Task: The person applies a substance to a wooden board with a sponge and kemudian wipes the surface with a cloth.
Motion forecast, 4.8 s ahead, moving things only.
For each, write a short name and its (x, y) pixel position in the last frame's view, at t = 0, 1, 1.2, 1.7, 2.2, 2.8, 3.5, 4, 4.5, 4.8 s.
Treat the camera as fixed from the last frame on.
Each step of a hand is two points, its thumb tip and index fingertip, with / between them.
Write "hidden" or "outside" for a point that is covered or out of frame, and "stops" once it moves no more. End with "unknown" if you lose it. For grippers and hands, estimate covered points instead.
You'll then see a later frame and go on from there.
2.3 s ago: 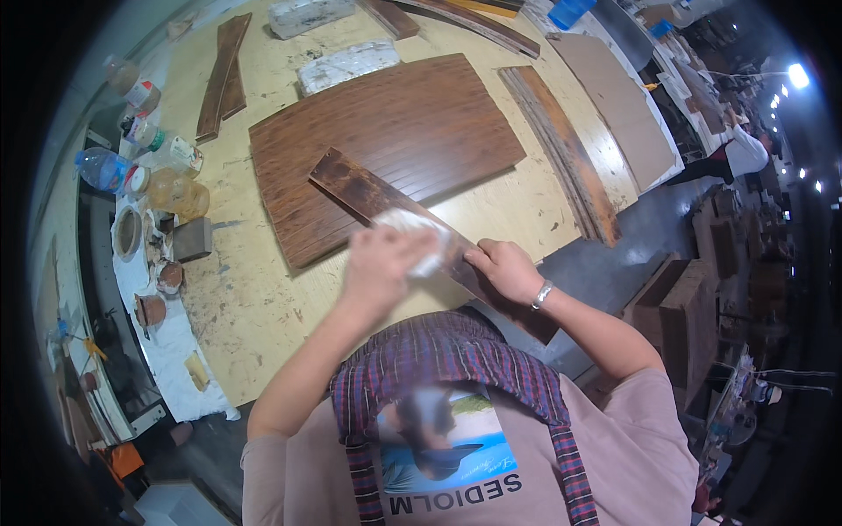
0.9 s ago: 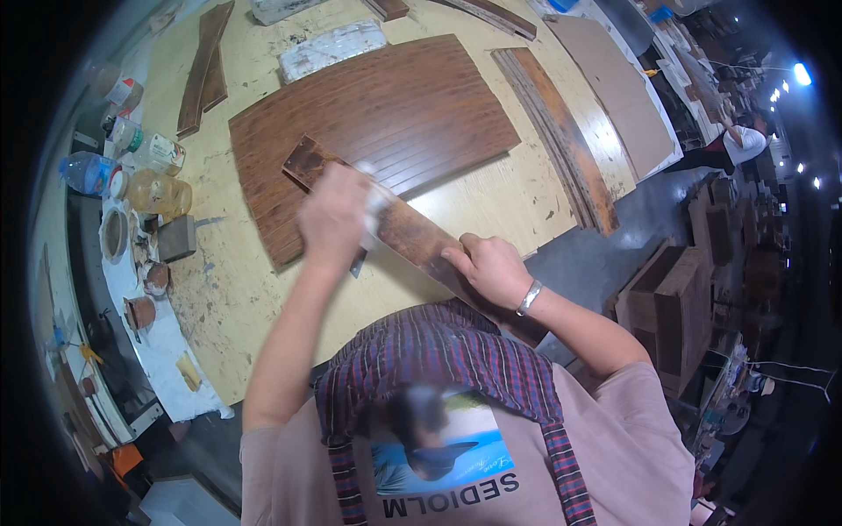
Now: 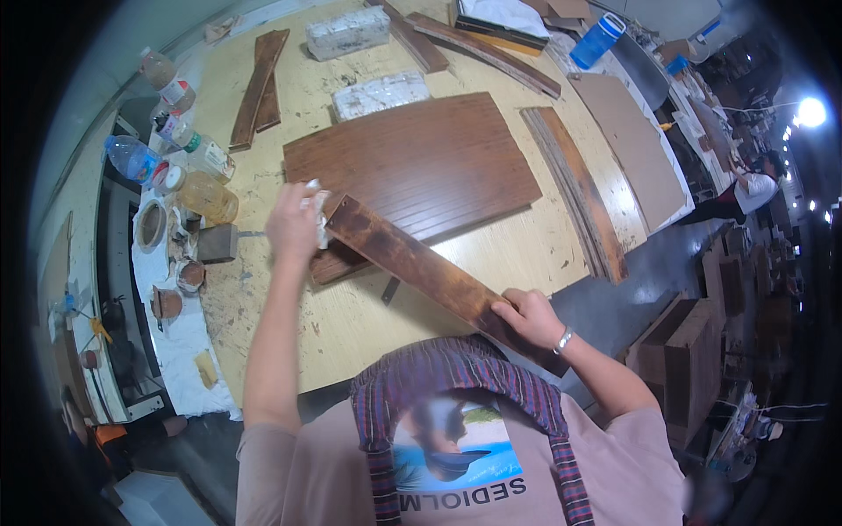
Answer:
long narrow dark-stained wooden board: (441, 280) (437, 263) (434, 271) (449, 290) (457, 298) (481, 184) (579, 141) (632, 202) (580, 204) (536, 172)
stained white cloth: (317, 214) (300, 222) (354, 261) (330, 264) (354, 275) (359, 234) (487, 208) (469, 234) (421, 263) (478, 312)
left hand: (313, 199)/(307, 205) (292, 194)/(295, 189) (352, 213)/(335, 202) (363, 217)/(362, 215) (369, 221)/(370, 235) (310, 173)/(325, 192) (425, 204)/(427, 184) (391, 214)/(402, 194) (378, 246)/(387, 230) (451, 291)/(452, 266)
right hand: (493, 306)/(506, 311) (490, 299)/(508, 307) (483, 300)/(502, 306) (494, 308)/(512, 304) (502, 311)/(519, 307) (503, 210)/(487, 232) (597, 161)/(559, 148) (651, 199)/(610, 186) (603, 170)/(581, 182) (556, 149)/(519, 149)

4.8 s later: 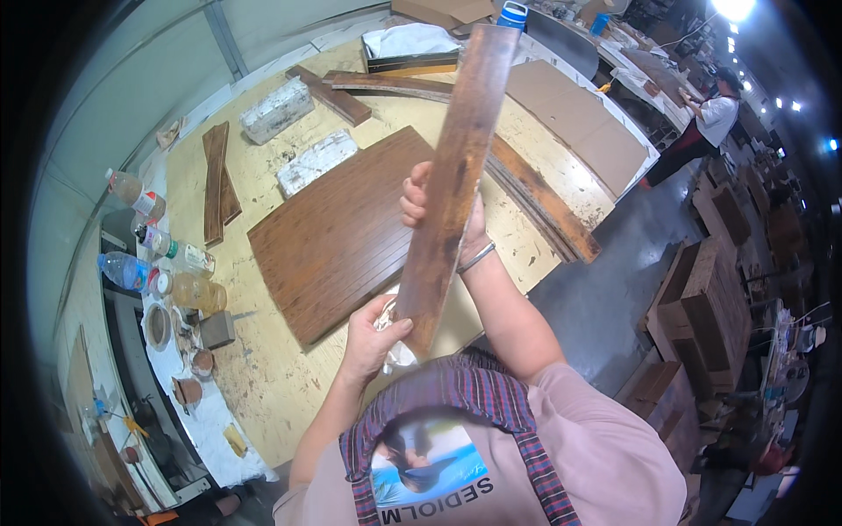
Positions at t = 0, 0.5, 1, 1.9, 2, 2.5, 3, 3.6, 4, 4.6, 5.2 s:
long narrow dark-stained wooden board: (451, 191) (459, 204) (408, 190) (376, 206) (377, 202) (339, 286) (352, 319) (371, 273) (419, 277) (418, 288) (412, 280)
stained white cloth: (393, 337) (341, 292) (295, 279) stops
left hand: (411, 322)/(409, 298) (342, 286)/(340, 273) (377, 293)/(379, 293) (363, 316)/(362, 315) (377, 312)/(375, 310) (314, 289)/(324, 280) (307, 316)/(321, 312) (352, 285)/(355, 281) (382, 338)/(376, 329) (365, 337)/(360, 330) (371, 343)/(366, 340)
right hand: (461, 163)/(425, 178) (458, 180)/(431, 197) (420, 197)/(385, 210) (377, 256)/(366, 243) (377, 240)/(367, 226) (363, 285)/(353, 281) (358, 299)/(360, 311) (508, 324)/(487, 313) (490, 338)/(475, 328) (478, 342)/(465, 344) (478, 337)/(465, 339)

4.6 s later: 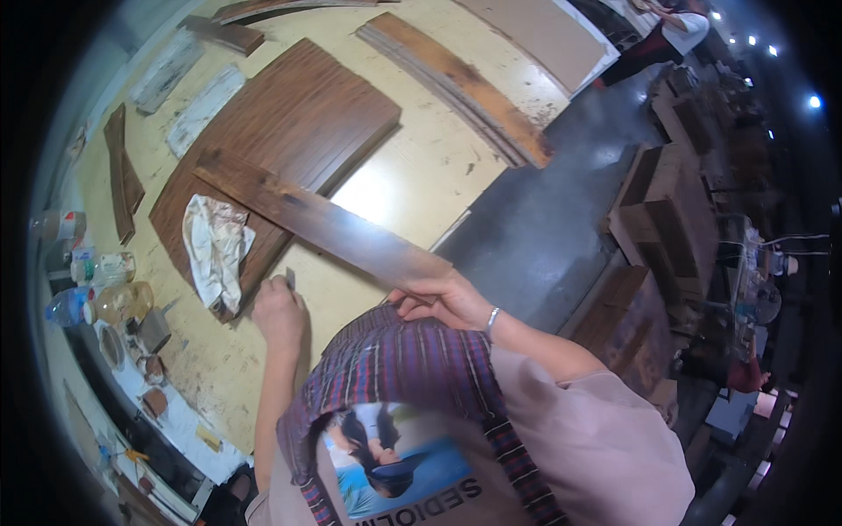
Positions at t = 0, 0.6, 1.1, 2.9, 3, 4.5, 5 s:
long narrow dark-stained wooden board: (329, 226) (324, 216) (317, 213) (323, 226) (324, 226) (343, 212) (271, 137)
left hand: (291, 292)/(284, 286) (297, 299)/(291, 297) (294, 307)/(290, 304) (228, 167)/(229, 165) (245, 177)/(247, 174) (244, 279)/(237, 283) (231, 315)/(225, 309)
right hand: (412, 281)/(398, 284) (412, 273)/(398, 276) (405, 269)/(392, 272) (416, 278)/(409, 282) (416, 278)/(409, 283) (529, 101)/(481, 95) (298, 162)/(293, 178)

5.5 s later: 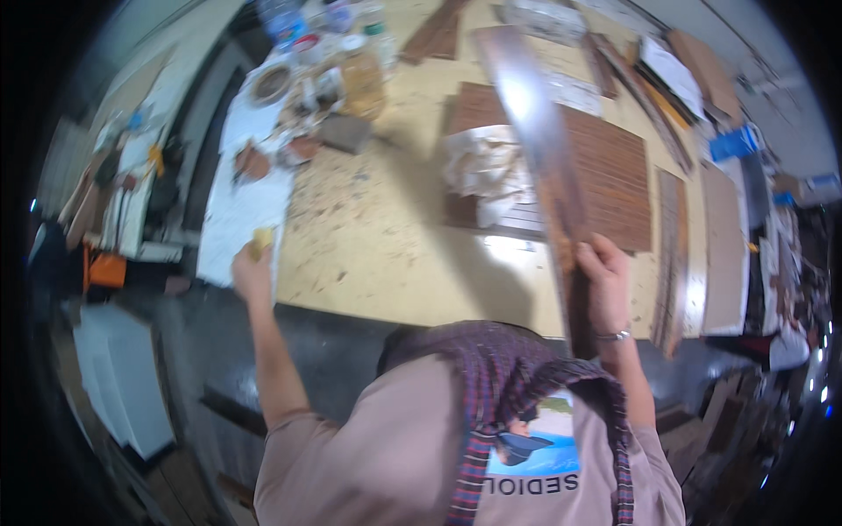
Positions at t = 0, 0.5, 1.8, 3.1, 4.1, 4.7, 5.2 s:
long narrow dark-stained wooden board: (558, 191) (569, 181) (663, 187) (599, 222) (542, 275) (575, 274) (594, 254)
yellow sponge: (262, 241) (540, 172) (552, 305) (596, 280) (507, 167) (515, 141) (581, 233)
left hand: (265, 248)/(248, 242) (520, 193)/(526, 154) (534, 309)/(556, 287) (570, 281)/(593, 254) (486, 181)/(497, 151) (504, 158)/(497, 123) (566, 249)/(570, 220)
right hand: (580, 247)/(573, 249) (593, 236)/(580, 228) (683, 174)/(672, 172) (608, 248)/(598, 247) (590, 329)/(590, 341) (599, 322)/(596, 341) (611, 308)/(607, 323)

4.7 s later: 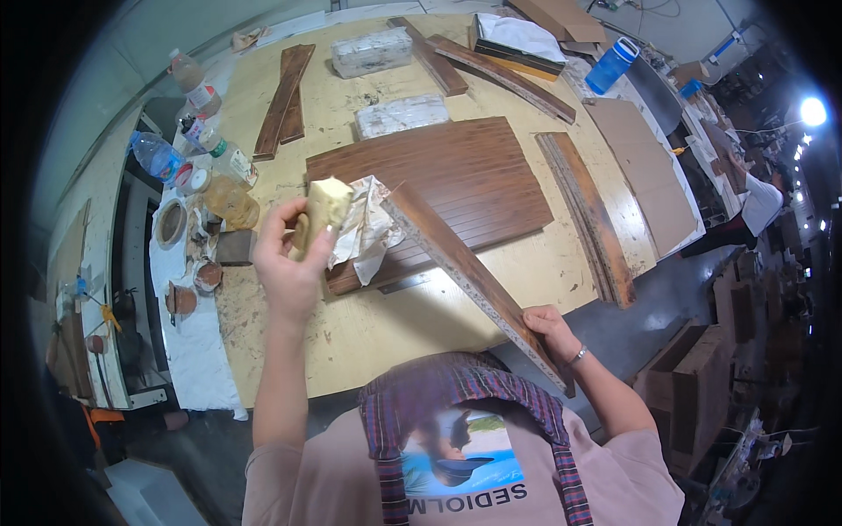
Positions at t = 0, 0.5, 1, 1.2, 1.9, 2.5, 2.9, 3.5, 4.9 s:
long narrow dark-stained wooden board: (476, 283) (487, 256) (508, 195) (499, 184) (540, 193) (532, 189) (508, 207) (463, 218) (531, 152)
stained white cloth: (368, 227) (368, 227) (368, 227) (368, 227) (368, 227) (368, 227) (368, 227) (368, 227) (413, 304)
yellow sponge: (321, 217) (422, 261) (458, 263) (477, 236) (404, 294) (398, 294) (308, 289) (212, 364) (212, 364)
left hand: (329, 231)/(312, 203) (427, 277)/(414, 252) (455, 280)/(449, 253) (462, 257)/(463, 224) (391, 314)/(386, 286) (393, 313)/(386, 287) (315, 307)/(298, 290) (242, 328)/(219, 317) (398, 306)/(416, 299)
right hand: (520, 316)/(528, 334) (526, 297)/(531, 312) (524, 226)/(517, 237) (513, 187)/(501, 197) (535, 176)/(523, 183) (523, 224)/(509, 251) (518, 247)/(501, 279) (482, 257)/(479, 294) (543, 152)/(524, 168)

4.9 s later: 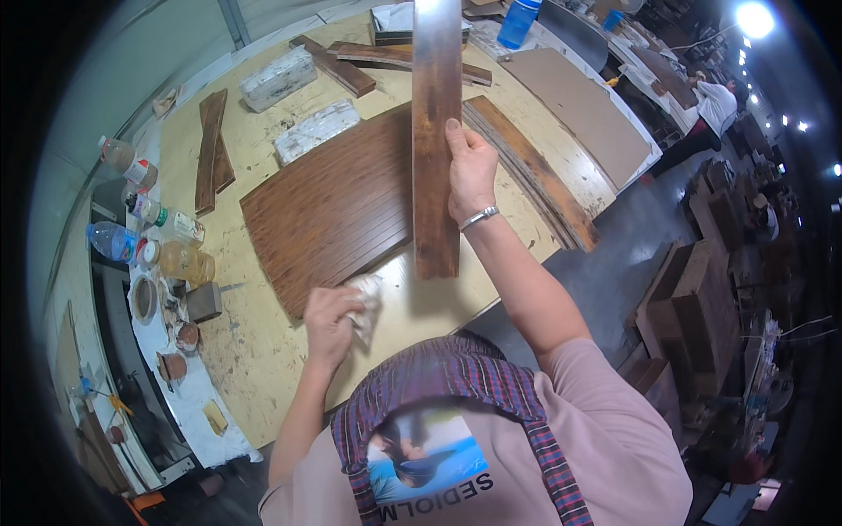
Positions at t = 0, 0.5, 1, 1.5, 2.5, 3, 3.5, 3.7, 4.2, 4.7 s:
long narrow dark-stained wooden board: (437, 125) (372, 224) (440, 128) (413, 167) (398, 251) (420, 269) (434, 302) (452, 304) (425, 221) (357, 210)
stained white cloth: (363, 305) (287, 169) (436, 289) (408, 230) (285, 217) (379, 230) (404, 255) (357, 277) (374, 213) (293, 218)
left hand: (354, 311)/(369, 300) (287, 161)/(276, 143) (398, 301)/(418, 285) (380, 262)/(398, 230) (271, 215)/(272, 210) (351, 264)/(344, 244) (379, 277)/(372, 267) (340, 292)/(335, 283) (377, 204)/(389, 204) (297, 191)/(303, 185)
right hand: (448, 122)/(435, 142) (403, 232)/(416, 243) (445, 132)/(438, 147) (428, 176)/(432, 196) (460, 285)/(474, 294) (456, 291)/(469, 291) (456, 309)/(477, 300) (469, 308)/(491, 299) (442, 250)/(435, 289) (482, 260)/(448, 260)

